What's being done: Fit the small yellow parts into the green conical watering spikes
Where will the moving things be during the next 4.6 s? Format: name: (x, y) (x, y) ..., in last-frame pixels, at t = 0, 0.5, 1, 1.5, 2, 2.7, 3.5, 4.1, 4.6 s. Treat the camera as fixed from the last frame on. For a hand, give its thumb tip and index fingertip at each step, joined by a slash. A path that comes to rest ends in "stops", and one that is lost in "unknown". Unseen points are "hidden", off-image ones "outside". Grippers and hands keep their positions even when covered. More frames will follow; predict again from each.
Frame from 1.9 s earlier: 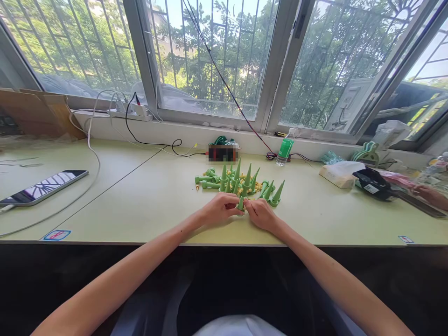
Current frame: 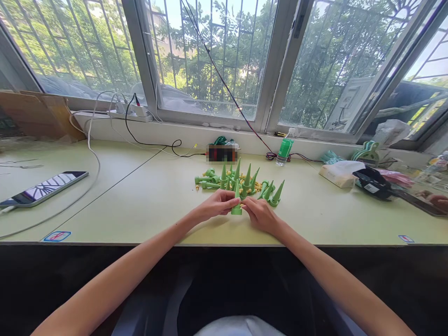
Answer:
left hand: (241, 201)/(232, 209) (243, 205)/(235, 210) (241, 208)/(247, 205) (242, 198)/(238, 205) (243, 205)/(242, 208) (243, 211)/(244, 209) stops
right hand: (243, 206)/(245, 212) (245, 201)/(248, 214) (243, 197)/(251, 213) (243, 201)/(248, 207) (240, 209)/(248, 214) stops

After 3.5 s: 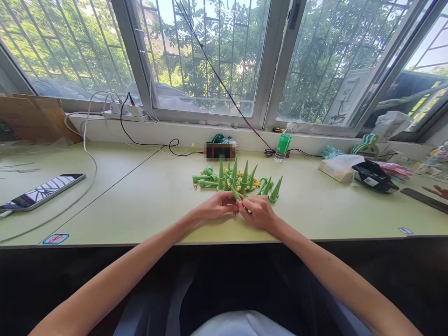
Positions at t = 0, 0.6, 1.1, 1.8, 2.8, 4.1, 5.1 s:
left hand: (242, 208)/(241, 208) (242, 208)/(243, 207) (242, 208)/(243, 207) (235, 206)/(226, 207) (203, 177)/(199, 186) (235, 200)/(241, 199) (234, 197)/(227, 198)
right hand: (240, 203)/(248, 213) (240, 206)/(246, 214) (241, 206)/(247, 214) (244, 194)/(250, 207) (235, 207)/(242, 215) (241, 200)/(237, 199) (245, 195)/(244, 197)

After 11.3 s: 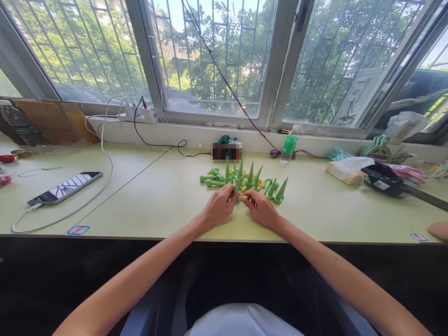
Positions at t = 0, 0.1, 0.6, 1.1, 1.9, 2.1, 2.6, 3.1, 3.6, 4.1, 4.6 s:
left hand: (238, 194)/(231, 200) (238, 195)/(231, 200) (238, 194)/(231, 199) (237, 193)/(231, 199) (238, 195)/(231, 201) (238, 194)/(231, 200) (239, 195)/(232, 201) (239, 194)/(232, 200) (241, 199)/(237, 201) (240, 200)/(243, 197) (240, 201)/(241, 199)
right hand: (243, 199)/(243, 199) (243, 199)/(244, 202) (243, 199)/(243, 202) (243, 198)/(243, 199) (243, 198)/(246, 206) (242, 199)/(243, 200) (244, 198)/(250, 208) (244, 200)/(245, 201) (244, 200)/(247, 204) (242, 201)/(248, 206) (241, 203)/(249, 209)

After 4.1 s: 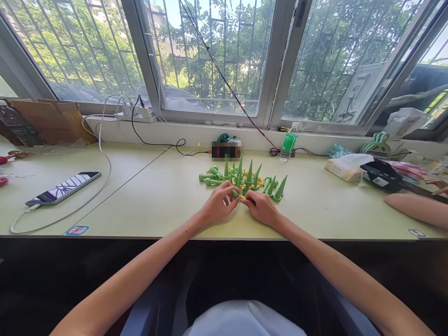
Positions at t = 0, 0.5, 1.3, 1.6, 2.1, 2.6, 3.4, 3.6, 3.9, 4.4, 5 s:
left hand: (239, 199)/(242, 195) (239, 200)/(241, 197) (242, 197)/(241, 198) (242, 197)/(240, 200) (241, 197)/(238, 202) (241, 197)/(237, 203) (240, 198)/(236, 204) (240, 198)/(236, 205) (237, 200)/(239, 202) (235, 202)/(242, 199) (234, 201)/(242, 198)

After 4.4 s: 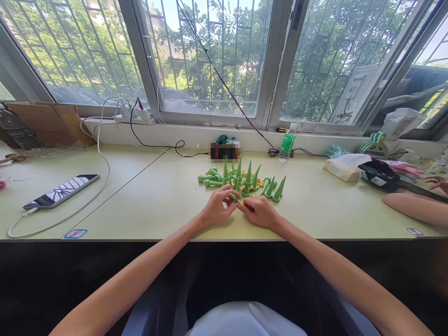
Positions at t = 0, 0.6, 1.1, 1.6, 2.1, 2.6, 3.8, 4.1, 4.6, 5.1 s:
green conical watering spike: (235, 198) (234, 197) (233, 198) (227, 203) (223, 193) (230, 191) stops
left hand: (234, 203)/(242, 200) (234, 202)/(241, 199) (234, 203)/(240, 200) (231, 203)/(227, 208) (227, 191)/(216, 197) (234, 193)/(224, 196) (214, 186)/(217, 183) (211, 187)/(213, 185) (208, 182)/(210, 179) (209, 181)/(208, 181)
right hand: (239, 205)/(249, 213) (238, 205)/(249, 214) (238, 202)/(248, 211) (238, 209)/(248, 215) (237, 211)/(248, 216) (237, 211)/(247, 216) (237, 210)/(249, 216) (240, 207)/(248, 214) (262, 198)/(258, 196) (256, 198)/(254, 199)

